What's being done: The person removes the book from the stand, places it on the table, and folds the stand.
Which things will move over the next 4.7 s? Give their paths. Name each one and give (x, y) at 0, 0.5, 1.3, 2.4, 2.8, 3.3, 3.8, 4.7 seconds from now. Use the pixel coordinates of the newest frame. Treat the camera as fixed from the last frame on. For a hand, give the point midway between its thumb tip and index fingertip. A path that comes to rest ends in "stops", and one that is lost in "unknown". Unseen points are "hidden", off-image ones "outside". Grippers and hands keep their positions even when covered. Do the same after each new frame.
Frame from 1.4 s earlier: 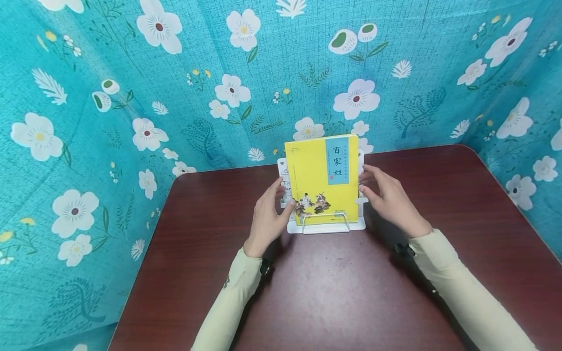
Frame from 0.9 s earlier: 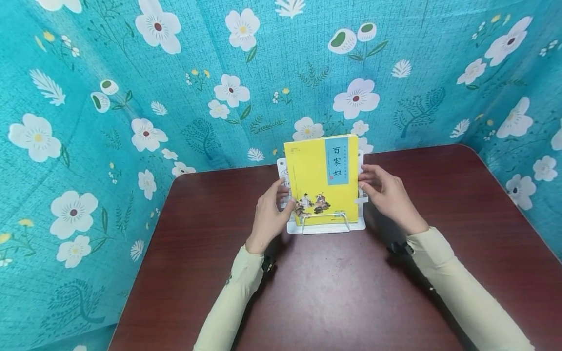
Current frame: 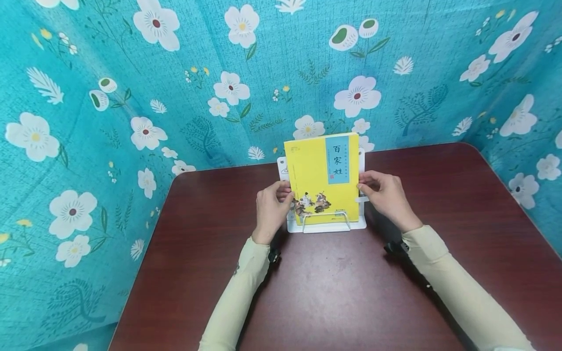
yellow book: (323, 180) (323, 180) (323, 176) (319, 159) (321, 150) (329, 147) (345, 148) (386, 156)
left hand: (297, 189) (297, 189) (296, 186) (290, 169) (290, 163) (296, 161) (310, 162) (347, 170)
right hand: (363, 182) (364, 181) (363, 178) (361, 159) (363, 151) (373, 149) (392, 150) (437, 157)

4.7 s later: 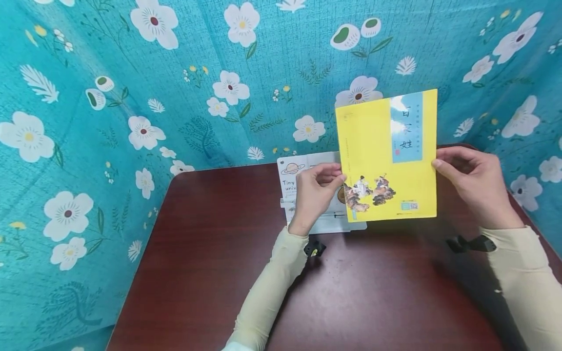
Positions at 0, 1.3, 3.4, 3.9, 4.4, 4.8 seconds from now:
yellow book: (388, 158) (420, 198) (410, 224) stops
left hand: (349, 171) (391, 202) (390, 231) (393, 230) (389, 231) (378, 225)
right hand: (440, 159) (463, 191) unknown

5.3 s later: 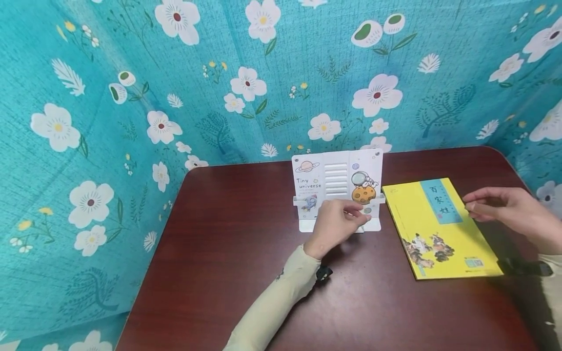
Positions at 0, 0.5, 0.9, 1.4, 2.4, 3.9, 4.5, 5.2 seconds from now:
left hand: (373, 213) (360, 205) (346, 198) (331, 191) (300, 180) (303, 187) stops
right hand: (471, 202) (445, 195) (436, 188) (426, 183) (397, 170) (387, 176) stops

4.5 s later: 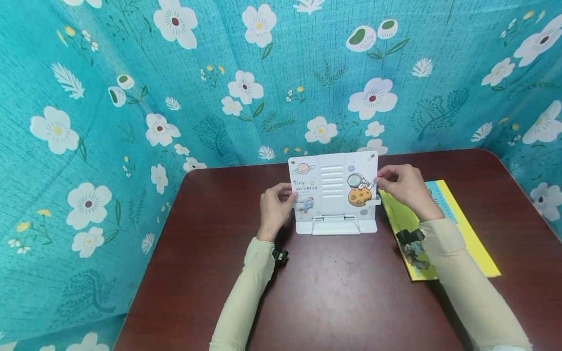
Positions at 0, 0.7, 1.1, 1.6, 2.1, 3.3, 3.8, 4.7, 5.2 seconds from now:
white folding book stand: (335, 193) (334, 192) (332, 193) (331, 194) (332, 193) (338, 198) (341, 203) (340, 206) (338, 207)
left hand: (300, 190) (300, 192) (299, 195) (298, 198) (302, 201) (324, 223) (339, 227) (358, 234) (353, 231)
right hand: (382, 180) (380, 178) (376, 175) (373, 173) (371, 172) (358, 177) (353, 179) (342, 181) (341, 186)

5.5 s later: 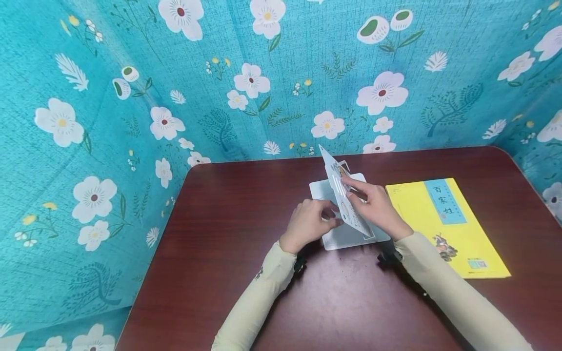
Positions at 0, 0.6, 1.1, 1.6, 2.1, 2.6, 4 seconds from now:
right hand: (350, 186) (355, 203) (359, 217) (359, 225) (365, 221) (384, 212) (383, 214)

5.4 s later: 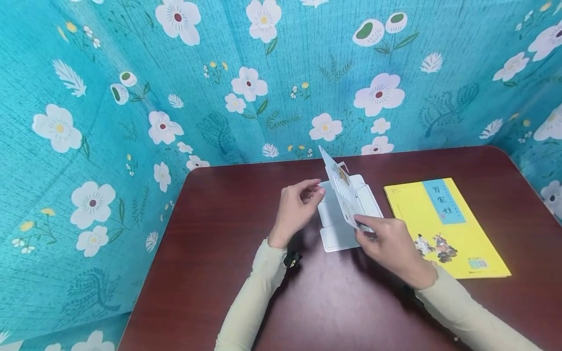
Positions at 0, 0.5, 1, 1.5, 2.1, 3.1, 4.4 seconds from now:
white folding book stand: (346, 204) (342, 205) (337, 204) (334, 205) stops
left hand: (327, 185) (320, 186) (311, 188) (301, 192) (298, 196) (296, 205) (297, 209)
right hand: (362, 223) (350, 230) (341, 237) (331, 238) (330, 240) (337, 242) (338, 240)

